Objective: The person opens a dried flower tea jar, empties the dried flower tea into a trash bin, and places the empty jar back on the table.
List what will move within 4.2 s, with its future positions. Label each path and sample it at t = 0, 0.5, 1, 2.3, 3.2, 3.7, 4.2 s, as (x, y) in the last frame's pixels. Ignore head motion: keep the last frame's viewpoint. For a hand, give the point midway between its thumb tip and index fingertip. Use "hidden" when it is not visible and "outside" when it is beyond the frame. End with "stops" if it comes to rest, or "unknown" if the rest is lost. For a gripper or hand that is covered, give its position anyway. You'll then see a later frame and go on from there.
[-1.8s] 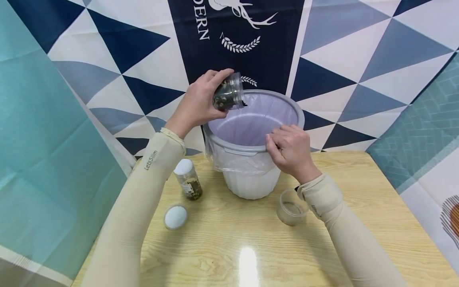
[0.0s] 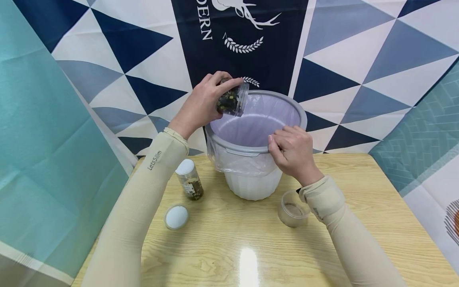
short wide clear plastic jar: (232, 98) (233, 99) (234, 100) (235, 95) (238, 94) (240, 93) (243, 92)
left hand: (241, 98) (241, 98) (241, 98) (241, 92) (243, 89) (245, 88) (250, 85)

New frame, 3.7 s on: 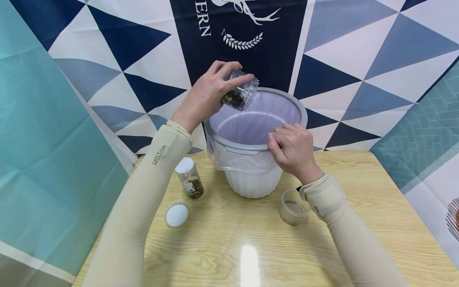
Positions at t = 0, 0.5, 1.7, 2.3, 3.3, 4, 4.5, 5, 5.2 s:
short wide clear plastic jar: (240, 90) (242, 89) (242, 89) (243, 93) (233, 93) (227, 98) (219, 109) (208, 129) (199, 144)
left hand: (244, 85) (250, 81) (246, 81) (253, 87) (244, 92) (236, 98) (229, 109) (219, 128) (208, 140)
right hand: (283, 142) (284, 143) (283, 143) (283, 142) (283, 143) (271, 135) (255, 116) (233, 132) (225, 148)

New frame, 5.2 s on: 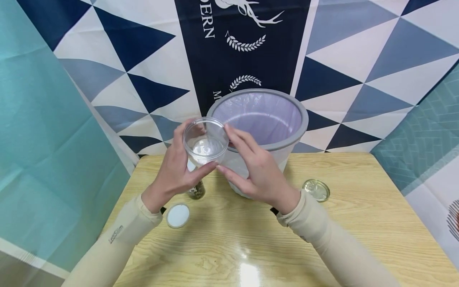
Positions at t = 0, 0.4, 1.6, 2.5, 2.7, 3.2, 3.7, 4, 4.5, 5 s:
short wide clear plastic jar: (206, 143) (192, 168) (203, 204) (207, 209) stops
tall clear labeled tea jar: (195, 188) (195, 188) (195, 188) (195, 188) (195, 188) (195, 188) (195, 188) (195, 188) (191, 178) (191, 178)
left hand: (213, 140) (203, 166) (213, 202) (216, 208) (216, 209) (214, 208) (188, 190) (188, 181) (196, 178) (203, 176)
right hand: (230, 148) (218, 170) (220, 201) (222, 208) (222, 208) (223, 208) (220, 193) (224, 186) (246, 155) (258, 146)

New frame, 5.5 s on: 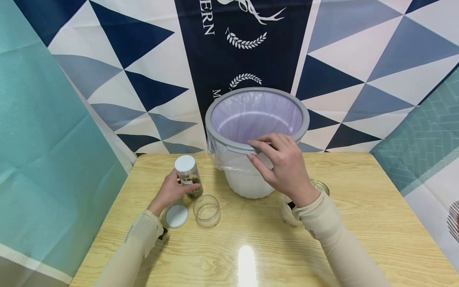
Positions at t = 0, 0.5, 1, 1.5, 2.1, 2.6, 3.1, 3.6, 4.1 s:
tall clear labeled tea jar: (189, 179) (185, 171) (191, 170) (213, 185) (235, 201) (239, 204) (241, 207) (242, 208) (243, 210)
white-topped screw lid: (185, 163) (182, 158) (194, 159) (226, 176) (255, 190) (258, 191) (261, 196) (263, 201) (265, 204)
left hand: (201, 174) (199, 169) (205, 170) (226, 186) (247, 201) (250, 204) (252, 208) (254, 211) (256, 218)
right hand: (257, 149) (257, 149) (259, 148) (255, 160) (250, 183) (255, 184) (257, 190) (261, 195) (261, 203)

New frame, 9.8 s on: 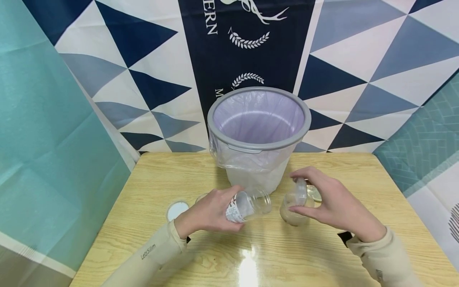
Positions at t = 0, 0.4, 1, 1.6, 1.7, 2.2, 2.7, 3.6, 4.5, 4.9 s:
tall clear labeled tea jar: (245, 206) (244, 205) (243, 204) (243, 204) (243, 204) (241, 204) (215, 167) (213, 108) (227, 91) (229, 94)
white-topped screw lid: (301, 192) (328, 193) (338, 208) (330, 223) stops
left hand: (252, 209) (251, 208) (250, 208) (250, 208) (250, 208) (248, 208) (225, 172) (220, 115) (233, 94) (234, 97)
right hand: (299, 194) (324, 192) (337, 205) (330, 227) (330, 227) (330, 227) (332, 166) (281, 136) (290, 141) (289, 141)

